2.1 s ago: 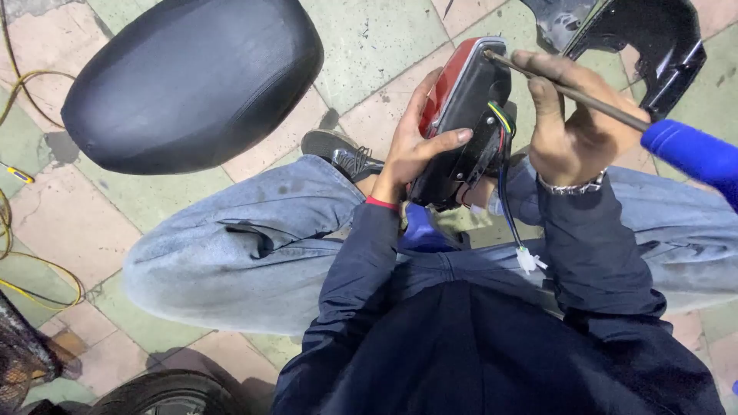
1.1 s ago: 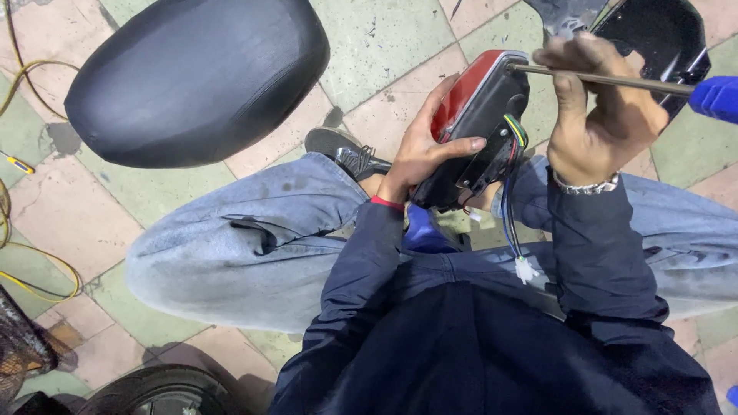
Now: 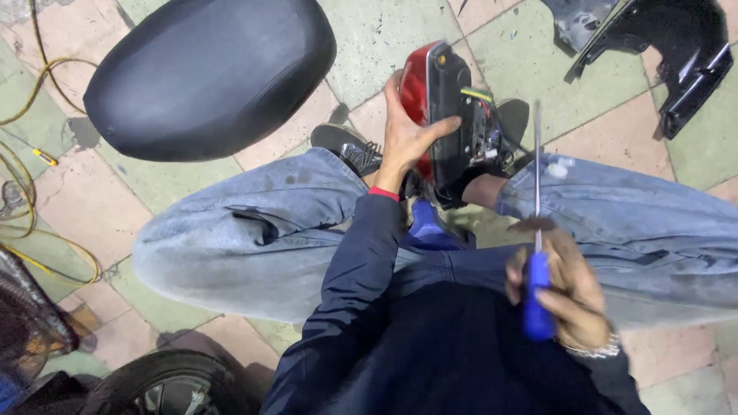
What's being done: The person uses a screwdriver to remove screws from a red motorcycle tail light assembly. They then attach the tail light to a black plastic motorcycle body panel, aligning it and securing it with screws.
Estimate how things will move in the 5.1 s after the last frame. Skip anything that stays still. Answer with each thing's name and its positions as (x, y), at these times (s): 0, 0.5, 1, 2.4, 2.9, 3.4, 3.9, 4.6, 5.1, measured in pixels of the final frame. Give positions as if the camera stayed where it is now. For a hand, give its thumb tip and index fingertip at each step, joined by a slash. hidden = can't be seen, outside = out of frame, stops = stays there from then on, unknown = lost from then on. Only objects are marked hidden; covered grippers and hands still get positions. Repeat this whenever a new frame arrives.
red motorcycle tail light assembly: (441, 119) (433, 121) (435, 124) (434, 124) (434, 126) (434, 125) (434, 125) (439, 124) (399, 114)
blue-handled screwdriver: (539, 248) (550, 225) (565, 214) (604, 198) (605, 199) (591, 200) (581, 203) (584, 206) (613, 212)
left hand: (457, 127)/(404, 68) (453, 122)/(402, 74) (454, 128)/(411, 74) (455, 130)/(415, 78) (455, 131)/(415, 79) (459, 131)/(418, 81) (455, 130)/(421, 81) (462, 130)/(426, 82) (413, 100)/(368, 64)
right hand: (535, 301)/(537, 229) (549, 250)/(550, 209) (562, 233)/(569, 199) (617, 222)/(630, 219) (620, 210)/(634, 190) (598, 205)/(615, 191) (592, 219)/(592, 201) (599, 205)/(580, 218) (574, 236)/(587, 256)

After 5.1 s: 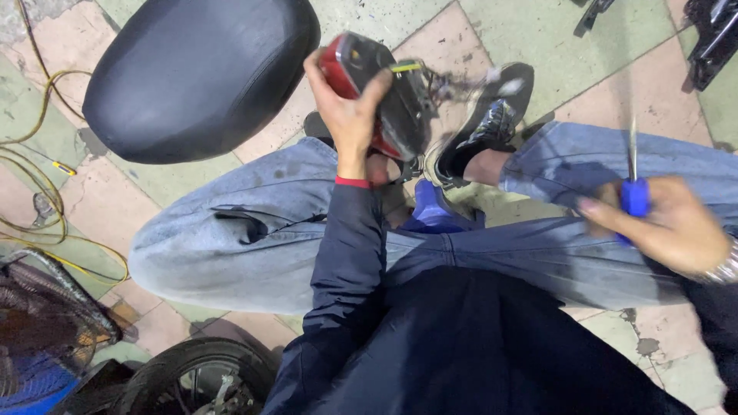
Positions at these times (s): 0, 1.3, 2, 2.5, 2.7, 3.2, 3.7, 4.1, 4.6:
red motorcycle tail light assembly: (374, 96) (558, 58) (589, 43) (586, 45) (584, 46) (587, 45) (580, 47) (528, 7) outside
blue-handled screwdriver: (633, 181) hidden hidden (627, 51) (627, 53) (632, 52) (625, 54) hidden hidden
left hand: (387, 79)/(333, 46) (445, 39)/(438, 30) (504, 57)/(494, 51) (525, 109)/(521, 99) (522, 110)/(517, 104) (523, 105)/(518, 99) (526, 118)/(517, 104) (663, 34)/(648, 10) outside
right hand: (585, 212)/(602, 233) (554, 102)/(555, 56) (578, 77)/(587, 26) (561, 83)/(621, 19) (556, 85)/(615, 31) (561, 84)/(623, 23) (554, 91)/(613, 26) (553, 84)/(573, 43) (525, 101)/(551, 59)

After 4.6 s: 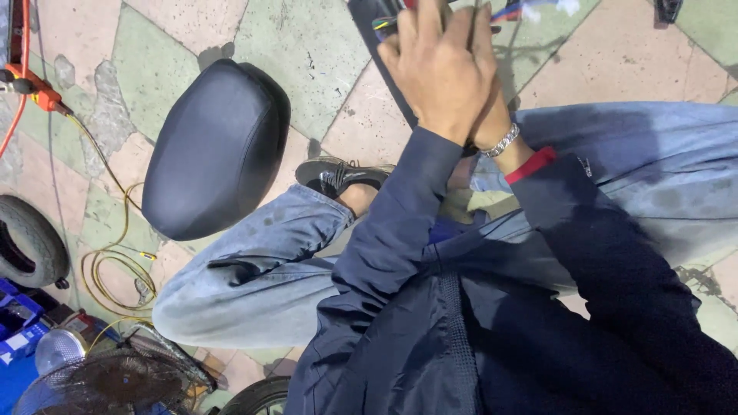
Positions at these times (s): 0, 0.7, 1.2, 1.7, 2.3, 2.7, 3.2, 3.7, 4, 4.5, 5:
red motorcycle tail light assembly: (390, 35) (475, 41) (497, 37) (489, 41) (488, 36) (483, 40) (474, 40) (469, 41) (466, 41) (463, 38) (462, 35)
blue-handled screwdriver: hidden (317, 134) (313, 178) (320, 177) (339, 184) (337, 168) (335, 166) (329, 165) (333, 165) (328, 168) (331, 162)
left hand: (482, 5)/(466, 5) (332, 158)/(319, 116) (271, 206)/(268, 203) (278, 202)/(274, 200) (307, 214)/(300, 210) (324, 207)/(318, 192) (317, 183)/(302, 182) (326, 191)/(324, 171) (318, 180)/(314, 174) (329, 183)/(311, 172) (315, 177)/(299, 151)
right hand: (444, 114)/(455, 68) (466, 74)/(476, 25) (485, 64)/(510, 8) (476, 67)/(504, 7) (477, 62)/(503, 6) (463, 68)/(491, 35) (457, 62)/(478, 33) (450, 68)/outside (447, 69)/outside (447, 73)/outside (444, 74)/outside

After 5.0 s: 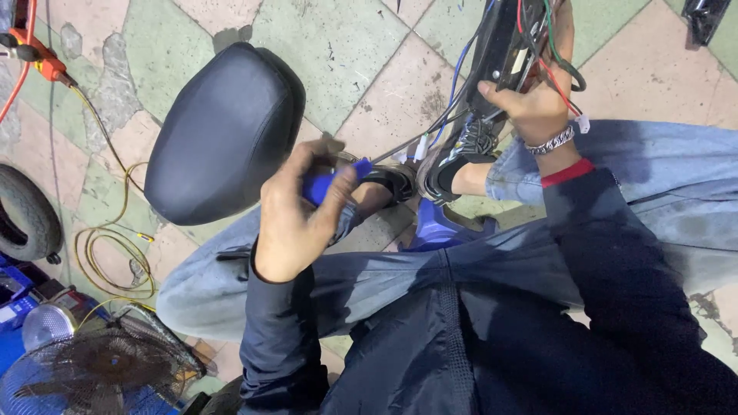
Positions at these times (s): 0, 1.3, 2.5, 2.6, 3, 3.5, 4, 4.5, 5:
red motorcycle tail light assembly: (511, 48) (499, 60) (486, 65) (481, 65) (477, 77) (475, 81) (473, 97) (424, 58) (454, 84)
blue-handled screwdriver: (369, 165) (381, 192) (383, 196) (381, 196) (381, 206) (378, 204) (366, 199) (359, 83) (397, 129)
left hand: (351, 178)/(337, 150) (369, 197)/(377, 208) (367, 205)/(379, 175) (372, 204)/(380, 180) (368, 215)/(377, 191) (380, 208)/(378, 202) (350, 196)/(366, 175) (371, 91)/(355, 89) (377, 42)/(368, 34)
right hand: (484, 85)/(552, 4) (485, 105)/(535, 12) (492, 109)/(519, 36) (489, 108)/(514, 42) (483, 116)/(497, 73) (478, 106)/(496, 67) (476, 107)/(491, 97) (452, 102)/(459, 16) (504, 35)/(516, 25)

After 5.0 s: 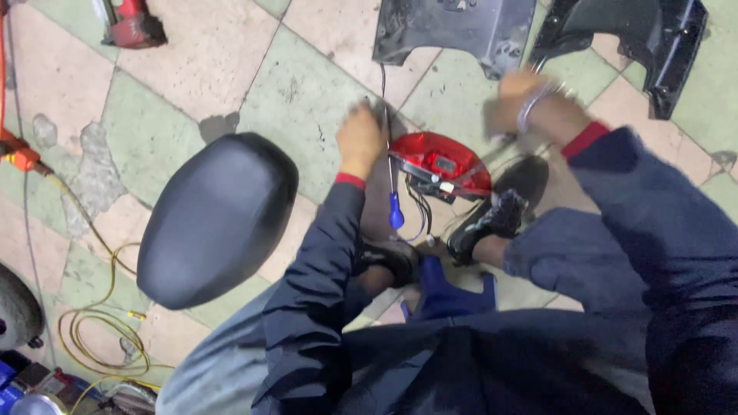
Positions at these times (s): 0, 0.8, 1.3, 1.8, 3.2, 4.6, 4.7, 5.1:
black plastic body panel: (455, 21) (530, 18) (526, 113) (580, 120) (562, 129) (570, 118) (568, 117) (568, 147)
left hand: (377, 120)/(367, 113) (410, 184)/(429, 125) (469, 269)/(441, 238) (528, 290)/(498, 249) (564, 345)/(534, 316) (541, 296)/(517, 262) (528, 292)/(512, 243) (520, 267)/(571, 247)
right hand: (500, 113)/(510, 101) (585, 100)/(544, 102) (598, 271)/(618, 246) (603, 257)/(666, 219) (599, 247)/(588, 225) (629, 237)/(602, 198) (641, 240)/(610, 213) (651, 232)/(613, 219)

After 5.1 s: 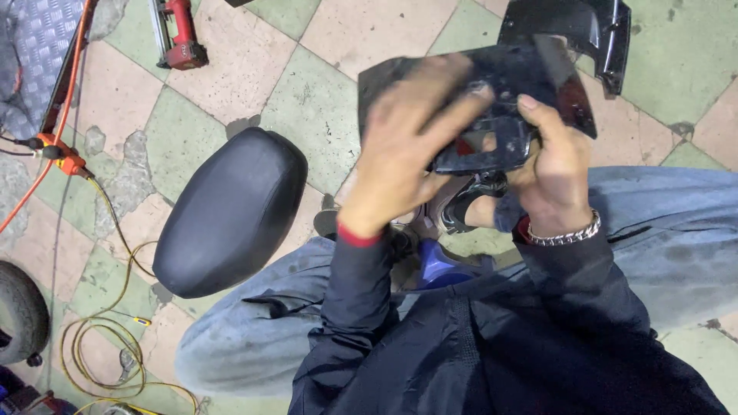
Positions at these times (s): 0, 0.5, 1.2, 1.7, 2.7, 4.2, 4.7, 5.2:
black plastic body panel: (490, 95) (441, 249) (431, 278) (432, 285) (423, 293) (423, 300) stops
left hand: (455, 145)/(468, 86) (423, 223)/(422, 225) (415, 249)/(418, 243) (411, 260)/(414, 255) (415, 266)/(412, 269) (413, 277)/(411, 276) (410, 281)/(409, 279) (410, 283)/(411, 275)
right hand: (532, 107)/(511, 108) (458, 221)/(474, 198) (444, 244)/(449, 215) (443, 254)/(454, 222) (446, 262)/(461, 245) (442, 277)/(460, 250) (440, 278)/(455, 246) (447, 273)/(458, 244)

